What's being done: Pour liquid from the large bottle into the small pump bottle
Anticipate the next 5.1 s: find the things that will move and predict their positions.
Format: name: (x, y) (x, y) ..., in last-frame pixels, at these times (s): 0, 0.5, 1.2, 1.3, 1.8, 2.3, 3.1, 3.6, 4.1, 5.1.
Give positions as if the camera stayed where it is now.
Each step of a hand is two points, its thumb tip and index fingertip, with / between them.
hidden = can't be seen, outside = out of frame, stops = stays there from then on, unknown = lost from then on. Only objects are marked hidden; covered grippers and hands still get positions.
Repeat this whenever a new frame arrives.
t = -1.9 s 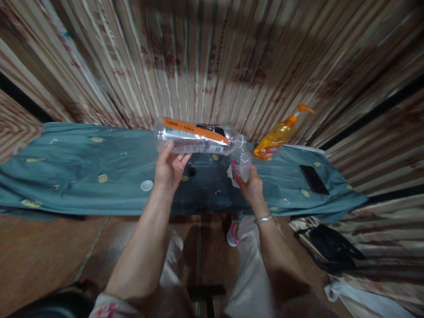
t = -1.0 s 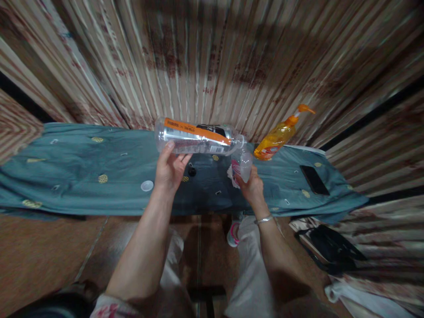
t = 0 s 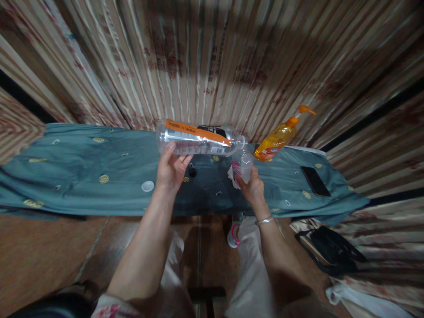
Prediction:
left hand: (174, 142)/(177, 141) (175, 142)/(177, 142) (176, 142)/(173, 142) (176, 141)/(173, 141) (177, 136)/(178, 137) (176, 138)/(178, 137) (177, 141)/(181, 139) (183, 143)/(183, 148) (190, 148)/(181, 151) (190, 147)/(182, 148)

